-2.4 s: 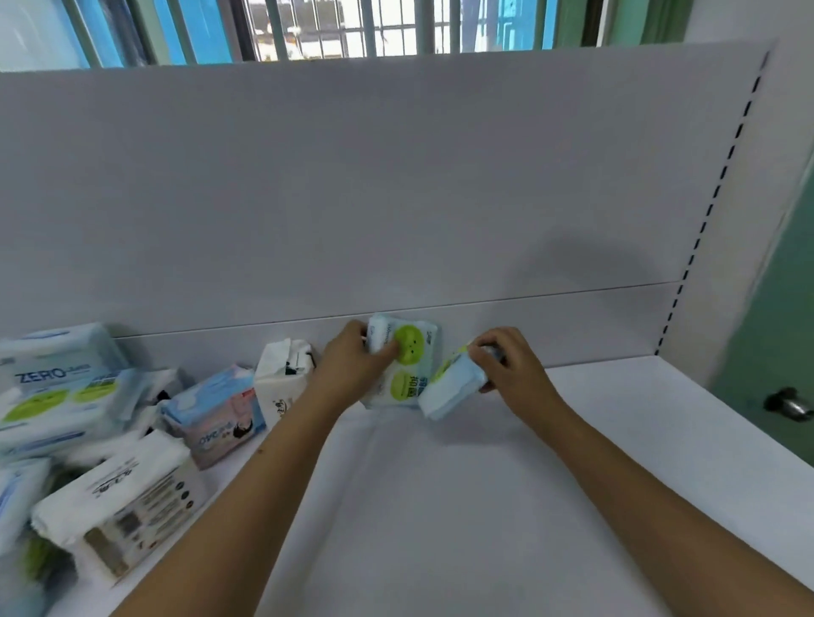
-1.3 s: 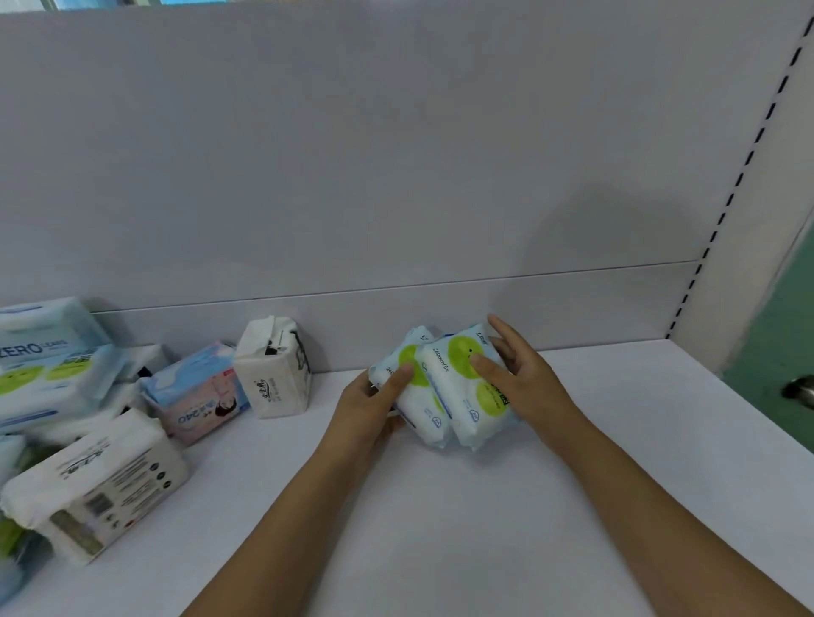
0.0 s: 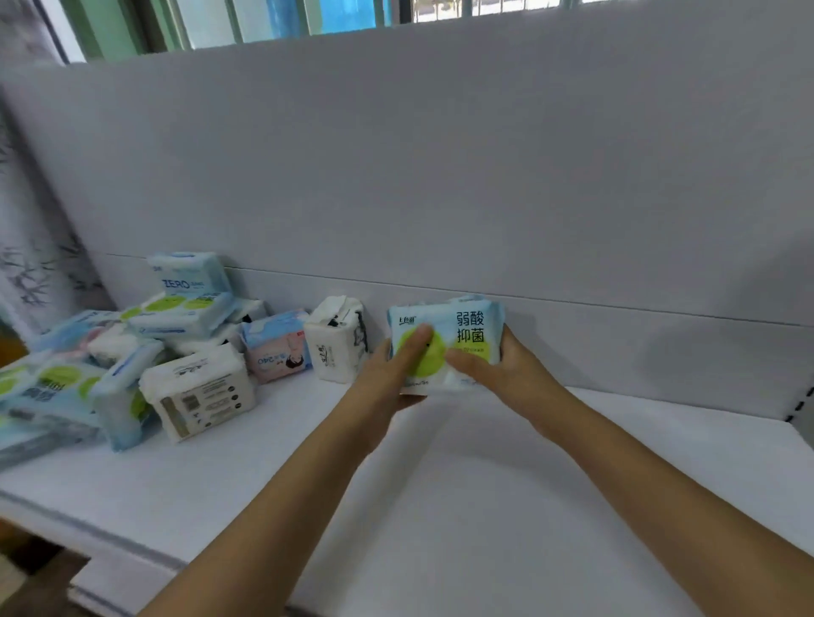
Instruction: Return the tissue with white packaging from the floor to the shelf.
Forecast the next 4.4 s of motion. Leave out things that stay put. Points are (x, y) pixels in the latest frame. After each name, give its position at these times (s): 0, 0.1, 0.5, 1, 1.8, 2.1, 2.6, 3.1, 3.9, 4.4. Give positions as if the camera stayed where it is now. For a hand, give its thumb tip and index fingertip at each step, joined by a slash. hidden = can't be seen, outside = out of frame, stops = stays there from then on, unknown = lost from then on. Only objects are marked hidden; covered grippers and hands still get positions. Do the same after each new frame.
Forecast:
blue tissue pack with green circles: (444, 343) (422, 352) (66, 580) hidden hidden hidden hidden hidden outside outside
left hand: (434, 327)/(435, 329) (410, 338)/(415, 331) (67, 538)/(102, 496) unknown
right hand: (445, 350)/(457, 318) (423, 349)/(427, 325) (92, 529)/(124, 488) unknown

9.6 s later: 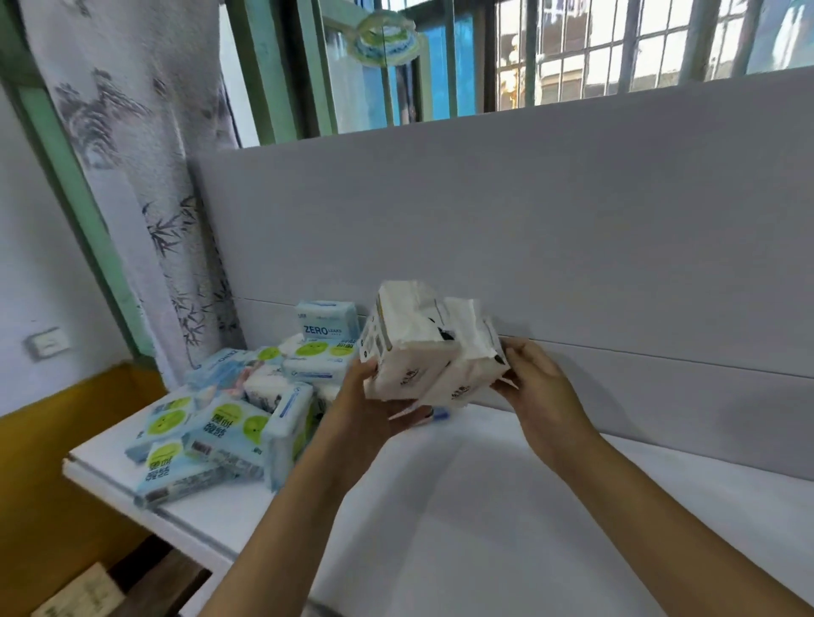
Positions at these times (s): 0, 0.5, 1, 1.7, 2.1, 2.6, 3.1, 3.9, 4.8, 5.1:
white tissue pack with cat print: (404, 340) (87, 453) outside outside outside outside outside outside outside hidden
white tissue pack with cat print: (467, 352) (127, 472) outside outside outside outside outside outside outside outside
left hand: (382, 364)/(403, 353) (38, 497)/(110, 472) outside outside outside outside outside outside outside outside
right hand: (506, 352)/(484, 347) (216, 411)/(178, 429) outside outside outside outside outside outside outside outside

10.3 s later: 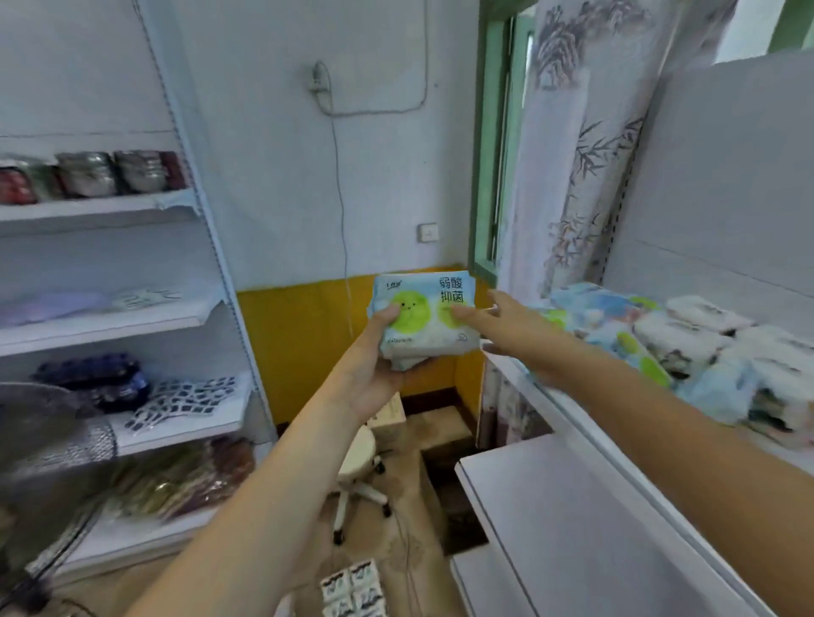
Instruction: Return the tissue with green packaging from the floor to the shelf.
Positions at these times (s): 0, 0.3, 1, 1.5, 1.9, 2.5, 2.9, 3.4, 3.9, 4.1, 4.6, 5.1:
blue tissue pack with green circles: (426, 314) (226, 449) outside outside outside outside hidden hidden hidden hidden hidden hidden
blue tissue pack with green circles: (632, 378) (632, 378) (632, 378) (632, 378) (632, 378) (632, 378) (632, 378) (632, 378) (632, 378) (632, 378) (665, 330) (742, 286)
blue ZERO tissue pack: (719, 391) (719, 391) (719, 391) (719, 391) (719, 391) (719, 391) (719, 391) (719, 391) (719, 391) (719, 391) (763, 374) outside
left hand: (404, 307)/(419, 304) (218, 455)/(233, 441) outside outside outside outside outside (376, 462)/(381, 430) (558, 342)/(558, 320) (609, 330)/(594, 316) (669, 318)/(650, 319) (740, 274)/(723, 254)
right hand: (440, 300)/(474, 294) (244, 423)/(250, 435) outside outside outside outside (127, 573)/(160, 553) (366, 333)/(401, 314) (627, 312)/(660, 304) (710, 350)/(778, 362) (786, 366)/(788, 366) outside

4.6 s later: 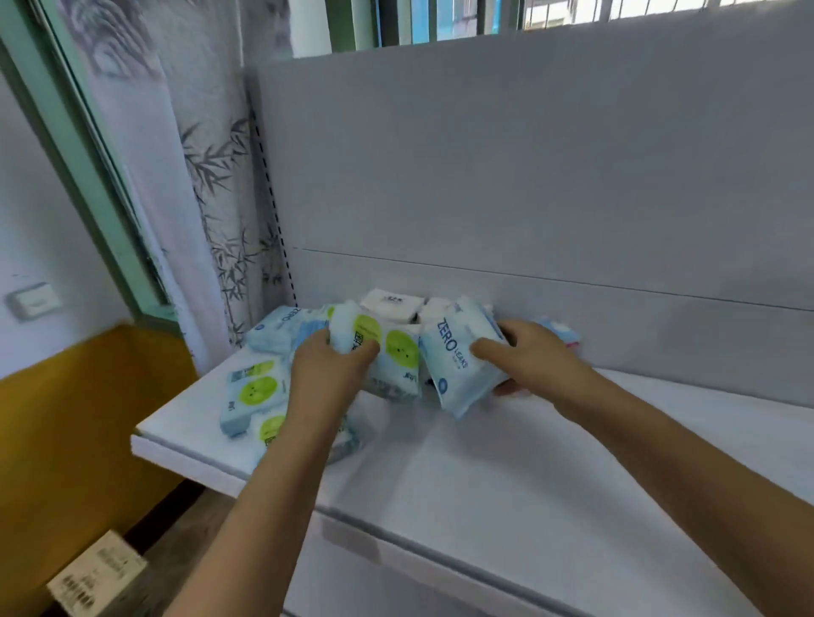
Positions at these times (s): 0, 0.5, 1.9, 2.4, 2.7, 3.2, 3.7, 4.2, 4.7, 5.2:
blue tissue pack with green circles: (378, 349) (416, 277) (458, 262) (469, 222) (472, 227) (478, 253) (348, 334) hidden hidden hidden
blue ZERO tissue pack: (460, 355) (499, 280) hidden hidden hidden (486, 203) (344, 269) hidden hidden hidden
left hand: (376, 340)/(361, 344) (409, 273)/(388, 255) (438, 213)/(442, 233) (463, 226)/(462, 231) (465, 227)/(455, 225) (468, 246)/(453, 246) (325, 316)/(313, 308) unknown
right hand: (472, 344)/(472, 341) (513, 254)/(510, 241) (456, 245)/(452, 243) (485, 220)/(468, 225) (520, 199)/(506, 213) (492, 230)/(481, 234) (355, 312)/(350, 297) unknown

